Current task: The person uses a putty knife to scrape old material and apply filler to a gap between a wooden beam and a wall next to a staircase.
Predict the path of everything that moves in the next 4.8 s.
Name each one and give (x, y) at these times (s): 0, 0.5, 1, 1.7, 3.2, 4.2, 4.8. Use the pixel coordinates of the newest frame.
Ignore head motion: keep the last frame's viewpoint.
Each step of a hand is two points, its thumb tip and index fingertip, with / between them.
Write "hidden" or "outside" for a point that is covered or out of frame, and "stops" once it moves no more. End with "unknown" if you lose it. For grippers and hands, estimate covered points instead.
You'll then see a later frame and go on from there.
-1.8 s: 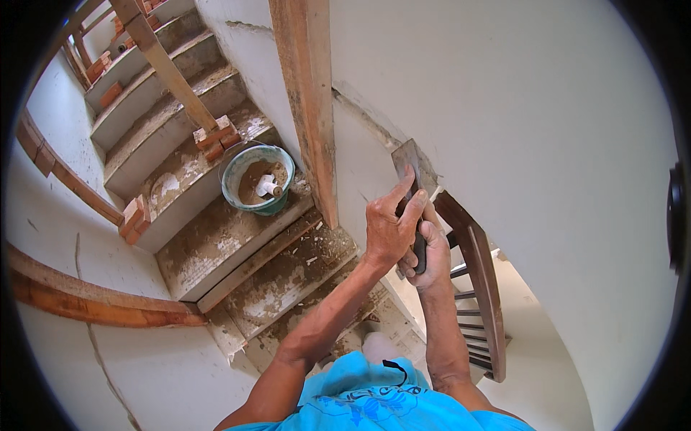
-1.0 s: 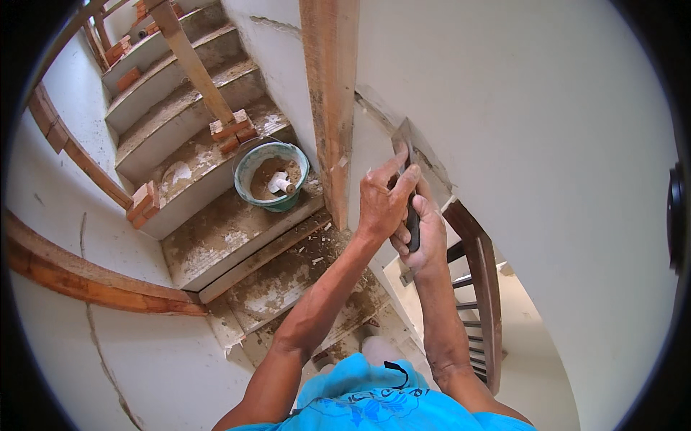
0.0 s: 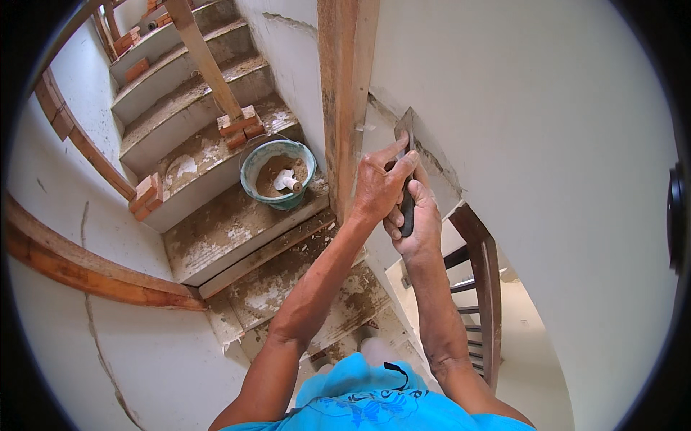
putty knife with black handle: (407, 172) (406, 167) (394, 144) (401, 161) (392, 157) (386, 145) (378, 143)
left hand: (414, 158)/(405, 142) (411, 151)/(400, 134) (398, 132)/(385, 118) (405, 143)/(396, 129) (397, 140)/(389, 126) (390, 126)/(379, 113) (383, 125)/(375, 114)
right hand: (414, 180)/(408, 158) (408, 174)/(401, 152) (398, 153)/(390, 153) (403, 170)/(397, 149) (399, 161)/(388, 150) (392, 146)/(382, 144) (382, 145)/(373, 133)

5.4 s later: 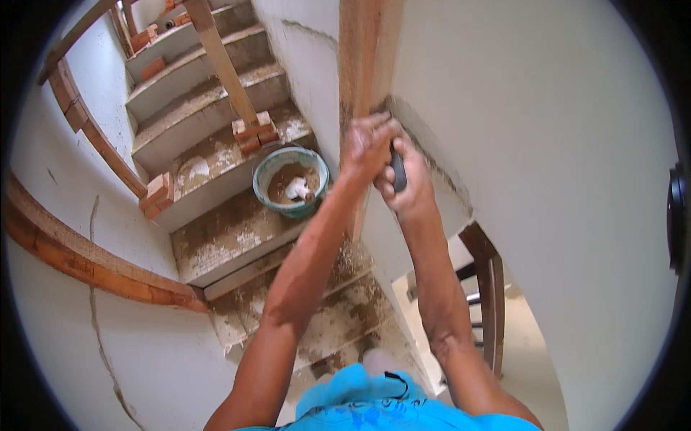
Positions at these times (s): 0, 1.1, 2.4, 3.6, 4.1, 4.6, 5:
putty knife with black handle: (392, 145) (442, 288) (455, 280) (447, 263) (459, 272) (456, 267) (450, 271)
left hand: (397, 126)/(394, 129) (304, 353)/(305, 348) (463, 274)/(453, 244) (455, 252)/(448, 230) (466, 257)/(460, 242) (463, 253)/(457, 234) (459, 254)/(450, 234)
right hand: (398, 145)/(392, 146) (443, 306)/(447, 269) (458, 290)/(453, 269) (449, 274)/(448, 250) (465, 280)/(465, 255) (460, 275)/(458, 248) (453, 274)/(454, 248)

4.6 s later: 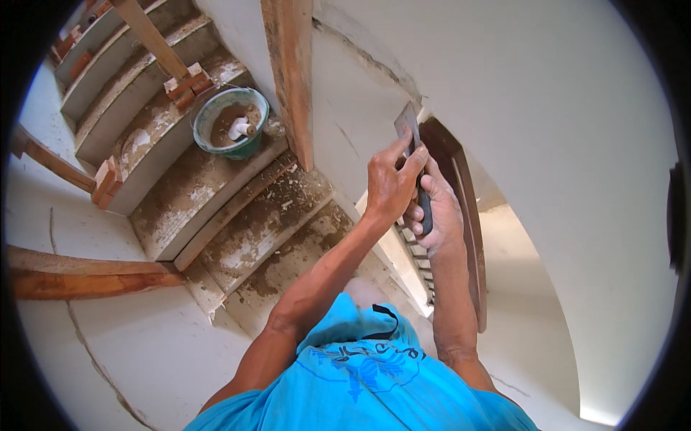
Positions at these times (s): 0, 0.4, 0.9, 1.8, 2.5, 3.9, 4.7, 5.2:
left hand: (423, 151)/(414, 134) (419, 153)/(406, 135) (419, 157)/(408, 138) (414, 153)/(403, 134) (416, 156)/(409, 139) (414, 152)/(401, 134) (412, 145)/(400, 128) (410, 150)/(397, 131)
right hand: (424, 175)/(417, 149) (416, 175)/(413, 149) (418, 182)/(414, 156) (413, 179)/(411, 153) (415, 184)/(414, 157) (412, 178)/(407, 152) (412, 169)/(407, 143) (409, 174)/(404, 148)

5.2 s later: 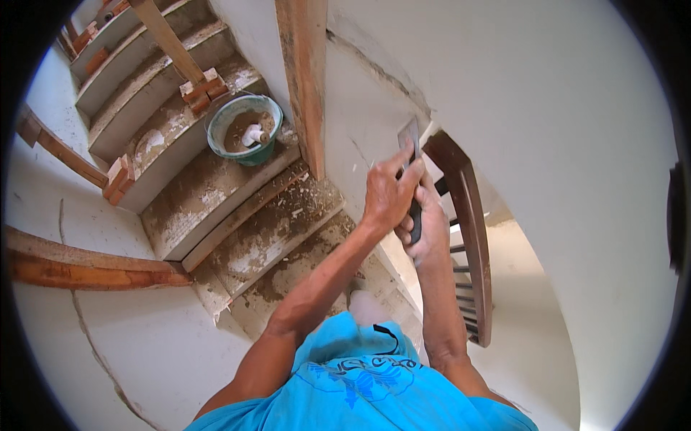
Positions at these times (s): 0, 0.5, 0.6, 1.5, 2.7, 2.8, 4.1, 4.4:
putty knife with black handle: (413, 180) (399, 146) (399, 156) (420, 179) (434, 172) (434, 172) (421, 157) (412, 154)
left hand: (419, 162)/(407, 143) (408, 142)/(399, 130) (406, 144)/(397, 132) (420, 158)/(413, 146) (437, 163)/(423, 135) (438, 163)/(424, 135) (428, 150)/(415, 126) (418, 143)/(402, 120)
right hand: (417, 185)/(413, 159) (406, 159)/(400, 136) (404, 166)/(399, 144) (421, 187)/(421, 160) (432, 194)/(432, 166) (433, 190)/(432, 165) (421, 173)/(414, 153) (414, 166)/(405, 147)

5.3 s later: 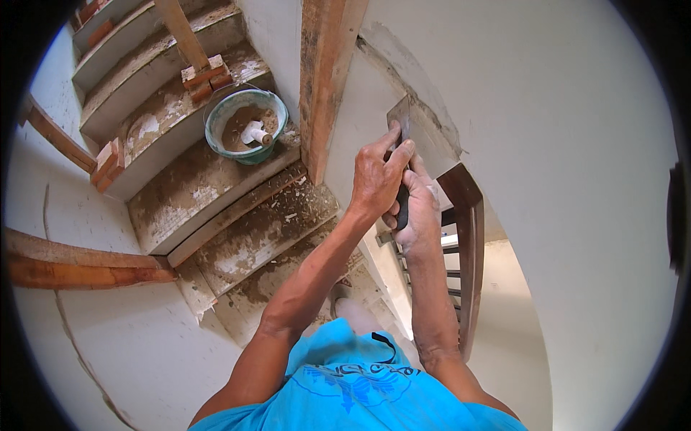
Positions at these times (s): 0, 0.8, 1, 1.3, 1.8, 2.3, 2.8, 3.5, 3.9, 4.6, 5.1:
putty knife with black handle: (402, 162) (396, 152) (401, 166) (393, 154) (378, 132) (388, 151) (383, 133) (382, 134) (410, 163) (399, 152) (386, 139)
left hand: (409, 148)/(397, 130) (402, 136)/(390, 128) (406, 149)/(393, 135) (395, 134)/(381, 120) (383, 116)/(373, 109) (391, 131)/(378, 120) (388, 119)/(375, 112) (387, 117)/(373, 109) (413, 143)/(398, 131) (397, 130)/(390, 121) (390, 121)/(381, 113)
right hand: (406, 173)/(402, 149) (402, 155)/(396, 135) (406, 173)/(399, 149) (397, 157)/(391, 136) (386, 137)/(379, 118) (395, 152)/(387, 133) (392, 139)/(382, 124) (390, 137)/(382, 120) (418, 168)/(410, 149) (408, 150)/(396, 143) (397, 142)/(385, 139)

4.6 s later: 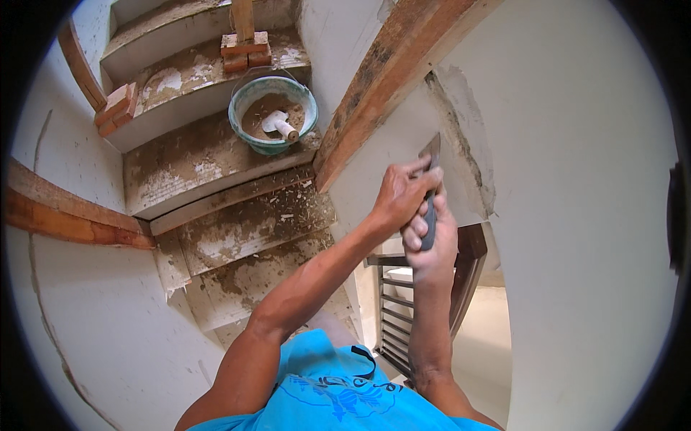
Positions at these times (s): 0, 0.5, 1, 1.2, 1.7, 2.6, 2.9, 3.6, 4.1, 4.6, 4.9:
putty knife with black handle: (430, 191) (422, 176) (421, 183) (417, 166) (418, 183) (424, 201) (422, 181) (421, 175) (418, 182) (409, 159) (400, 149)
left hand: (438, 172)/(428, 159) (434, 161)/(421, 148) (430, 162)/(418, 149) (430, 155)/(418, 144) (430, 164)/(418, 151) (438, 191)/(426, 170) (434, 173)/(423, 156) (432, 169)/(419, 151) (432, 162)/(417, 146) (422, 146)/(407, 132) (418, 138)/(404, 124)
right hand: (438, 191)/(429, 182) (430, 180)/(421, 176) (432, 182)/(420, 184) (429, 174)/(417, 174) (426, 186)/(420, 168) (427, 215)/(425, 190) (426, 193)/(422, 172) (426, 188)/(419, 173) (423, 184)/(419, 169) (416, 164)/(410, 151) (407, 156)/(405, 138)

